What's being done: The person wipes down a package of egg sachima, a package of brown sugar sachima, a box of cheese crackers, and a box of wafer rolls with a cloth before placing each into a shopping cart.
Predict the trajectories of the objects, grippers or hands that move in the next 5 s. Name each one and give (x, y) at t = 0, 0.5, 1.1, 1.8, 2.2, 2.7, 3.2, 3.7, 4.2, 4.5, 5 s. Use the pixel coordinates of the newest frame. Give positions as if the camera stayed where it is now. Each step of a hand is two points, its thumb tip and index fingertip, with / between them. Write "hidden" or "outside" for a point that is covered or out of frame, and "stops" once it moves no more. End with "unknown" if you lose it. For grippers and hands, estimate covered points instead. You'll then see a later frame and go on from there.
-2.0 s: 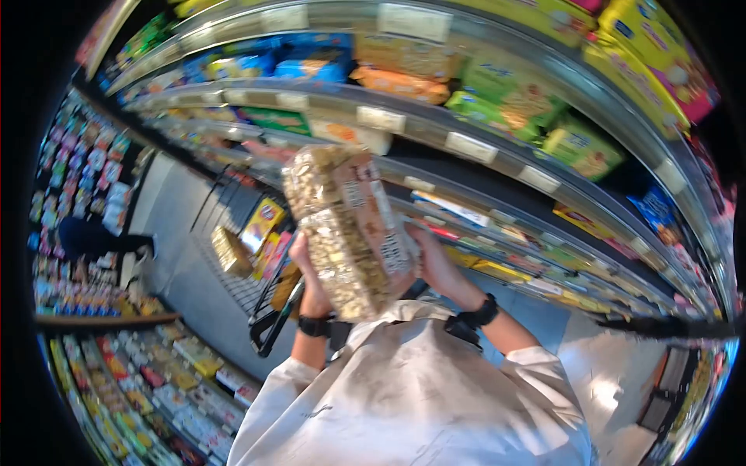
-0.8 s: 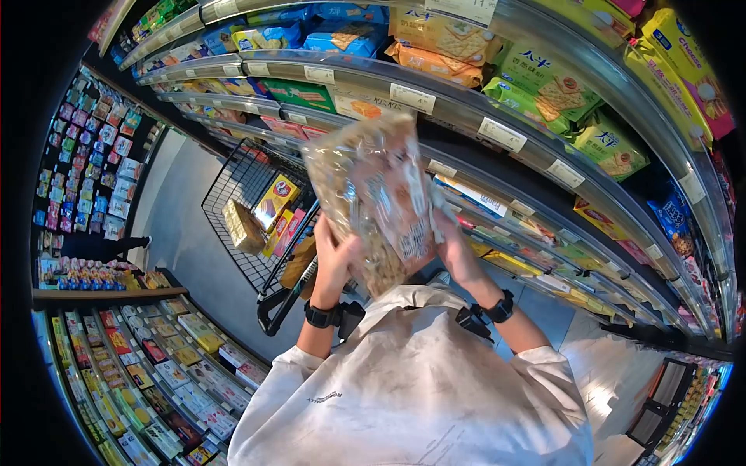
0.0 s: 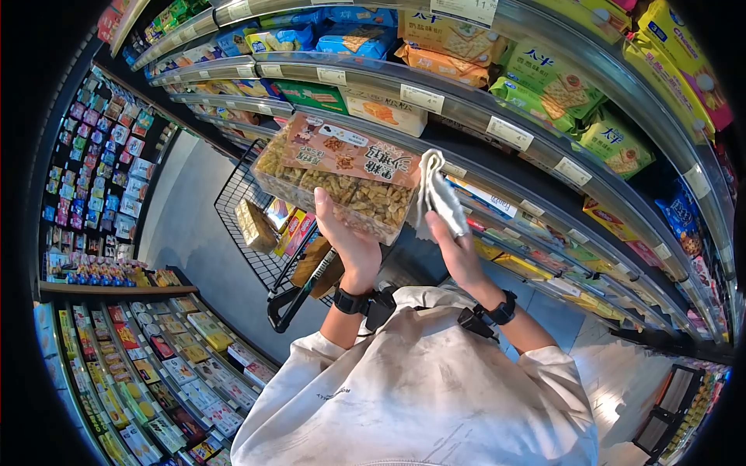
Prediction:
brown sugar sachima package: (336, 175) (335, 177) (314, 174) (294, 201) (284, 215) (313, 206) (255, 214) (283, 183) (296, 174) (236, 166) (236, 166)
white cloth: (437, 195) (462, 182) (405, 188) (311, 209) (335, 190) (337, 204) (352, 180) (368, 199) (375, 209) (369, 224) (332, 203)
black wire shopping cart: (270, 227) (270, 227) (270, 227) (270, 227) (270, 227) (270, 227) (270, 227) (270, 227) (270, 227) (270, 227) (260, 210)
left hand: (317, 194)/(330, 174) (305, 195)/(318, 177) (342, 214)/(291, 188) unknown
right hand: (430, 217)/(431, 184) (461, 201)/(464, 179) (407, 219)/(403, 189) (323, 227)/(305, 200) (349, 205)/(325, 180) (354, 219)/(330, 215) (367, 189)/(360, 177) (375, 201)/(377, 199) (381, 209)/(384, 212) (371, 217)/(370, 217) (330, 198)/(328, 195)

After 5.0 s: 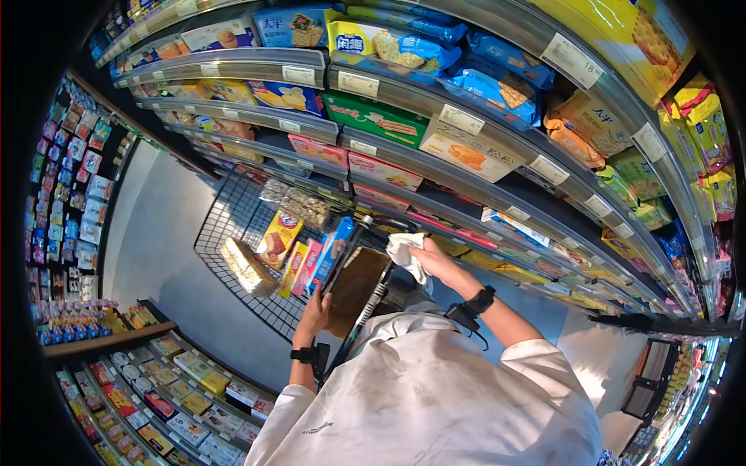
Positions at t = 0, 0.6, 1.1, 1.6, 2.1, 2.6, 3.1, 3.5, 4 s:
white cloth: (409, 254) (460, 232) (499, 175) (503, 183) (499, 212) (496, 229) (492, 223) (432, 196) (446, 169)
pale yellow cheese cracker box: (469, 151) (469, 151) (469, 151) (469, 151) (472, 166) (472, 168) (430, 179) (360, 199) (321, 198)
black wire shopping cart: (291, 256) (256, 251) (252, 252) (244, 252) stops
left hand: (330, 296)/(319, 282) (304, 282)/(285, 251) (292, 275)/(279, 256) (379, 144)/(387, 130) (369, 143)/(390, 132) (419, 213)/(398, 150) (376, 199)/(370, 164) (335, 197)/(331, 185) (282, 200)/(288, 192)
right hand: (409, 249)/(399, 243) (475, 228)/(468, 224) (511, 172)/(508, 168) (511, 185)/(509, 172) (499, 204)/(501, 190) (495, 214)/(496, 202) (494, 208)/(499, 183) (447, 188)/(437, 183) (464, 164)/(451, 158)

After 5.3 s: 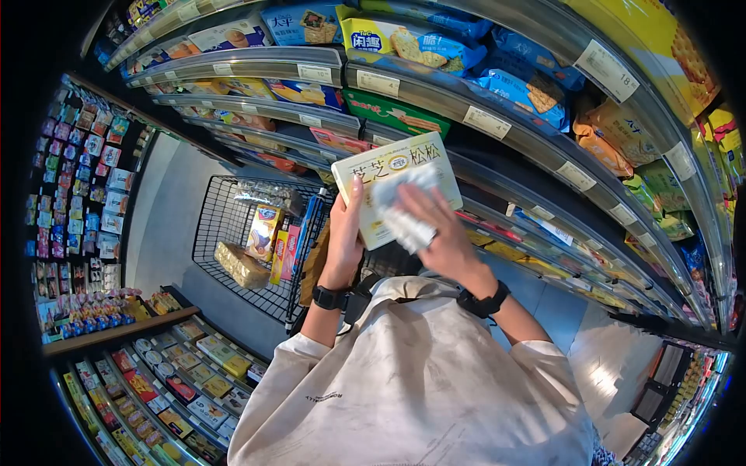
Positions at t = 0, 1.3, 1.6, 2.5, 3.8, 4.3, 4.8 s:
white cloth: (406, 210) (447, 194) (453, 188) (442, 207) (408, 188) (412, 174) (430, 166)
pale yellow cheese cracker box: (394, 186) (409, 210) (414, 207) (354, 182) (335, 158) (322, 167) (335, 170)
left hand: (357, 180)/(372, 176) (410, 237)/(396, 210) (405, 238)/(395, 204) (314, 194)/(317, 182) (305, 201)/(306, 185) (290, 207)/(298, 191) (297, 206)/(308, 188)
right hand: (417, 238)/(398, 205) (449, 213)/(442, 188) (456, 203)/(449, 181) (443, 211)/(432, 194) (413, 185)/(394, 178) (420, 172)/(403, 163) (439, 161)/(425, 148)

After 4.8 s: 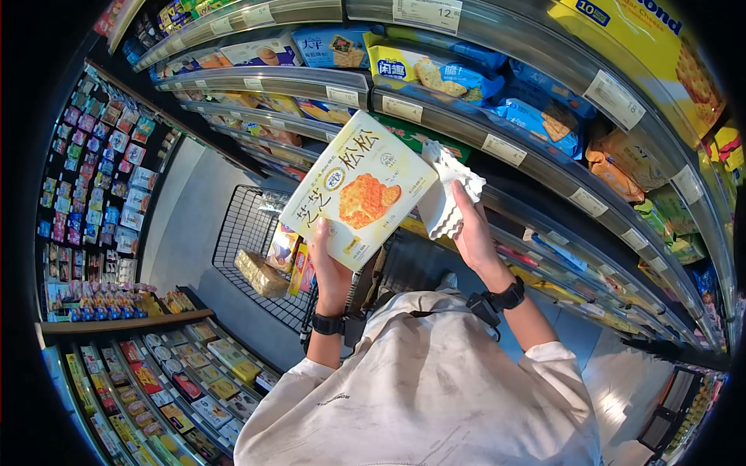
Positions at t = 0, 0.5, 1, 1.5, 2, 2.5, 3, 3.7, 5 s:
white cloth: (449, 191) (448, 203) (449, 192) (432, 180) (432, 196) (431, 211) (437, 228) (453, 222) (466, 231)
pale yellow cheese cracker box: (359, 190) (362, 191) (361, 187) (392, 230) (434, 238) (394, 253) (373, 237) (396, 255) (394, 231)
left hand: (322, 222)/(332, 206) (329, 223)/(330, 206) (325, 218)/(334, 202) (351, 251)/(343, 220) (377, 213)/(360, 186) (399, 246)/(395, 216) (371, 256)/(383, 234) (380, 257)/(394, 238) (335, 226)/(357, 214)
right hand: (457, 187)/(445, 173) (442, 189)/(437, 176) (447, 184)/(436, 175) (472, 185)/(442, 185) (451, 229)/(427, 222) (423, 220)/(415, 208) (420, 225)/(412, 220) (443, 210)/(430, 212) (454, 209)/(440, 205)

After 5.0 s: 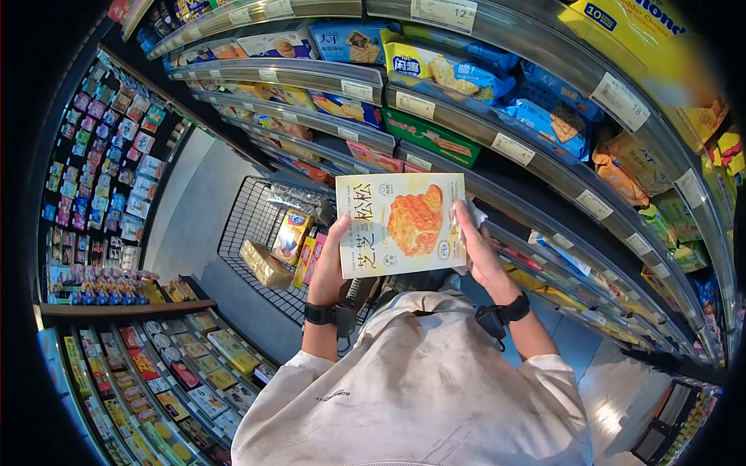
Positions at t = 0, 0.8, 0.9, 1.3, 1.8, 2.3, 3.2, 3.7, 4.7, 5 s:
white cloth: (473, 227) (487, 200) (488, 200) (431, 217) (420, 222) (463, 198) (454, 194) (426, 221) (471, 197) (474, 199)
pale yellow cheese cracker box: (402, 224) (416, 216) (418, 216) (422, 220) (397, 203) (386, 202) (398, 215) (400, 234) (408, 212) (412, 212)
left hand: (345, 215)/(366, 205) (374, 212)/(379, 197) (376, 212)/(380, 197) (401, 214)/(397, 203) (366, 211)/(366, 197) (350, 211)/(351, 196) (394, 236)/(378, 202) (411, 251)/(397, 215) (390, 239)/(373, 205) (394, 235)/(380, 201)
right hand: (462, 205)/(448, 201) (472, 206)/(477, 182) (475, 206)/(482, 180) (419, 234)/(418, 202) (408, 252)/(400, 220) (463, 201)/(455, 182) (449, 197)/(446, 170) (413, 232)/(412, 193) (463, 197)/(463, 169) (466, 199)/(475, 170)

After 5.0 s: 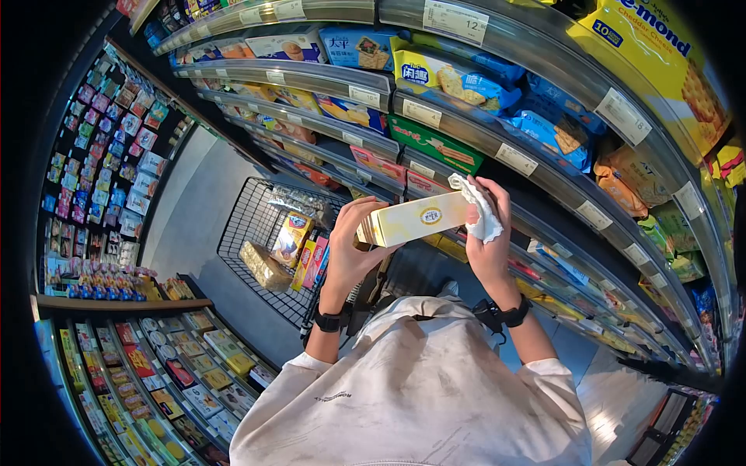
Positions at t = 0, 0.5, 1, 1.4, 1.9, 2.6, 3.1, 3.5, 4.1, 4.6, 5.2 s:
white cloth: (478, 207) (434, 237) (443, 229) (449, 237) (438, 243) (485, 214) (430, 236) (399, 245) (395, 242) (403, 264) (430, 241)
pale yellow cheese cracker box: (416, 219) (397, 213) (395, 221) (406, 236) (406, 242) (405, 234) (396, 232) (375, 244) (332, 275) (332, 295) (379, 290)
left hand: (398, 242)/(385, 207) (398, 240)/(389, 203) (395, 243)/(396, 207) (396, 251)/(398, 216) (402, 257)/(405, 223) (382, 256)/(356, 208) (412, 255)/(389, 199) (396, 260)/(370, 211) (308, 295)/(278, 253) (310, 310)/(299, 257) (348, 288)/(338, 239)
right hand: (470, 208)/(480, 179) (432, 250)/(417, 222) (425, 249)/(424, 199) (433, 256)/(434, 208) (428, 256)/(429, 213) (493, 204)/(472, 195) (416, 240)/(410, 203) (387, 252)/(378, 209) (387, 228)/(382, 228) (395, 259)/(390, 283) (449, 250)/(435, 257)

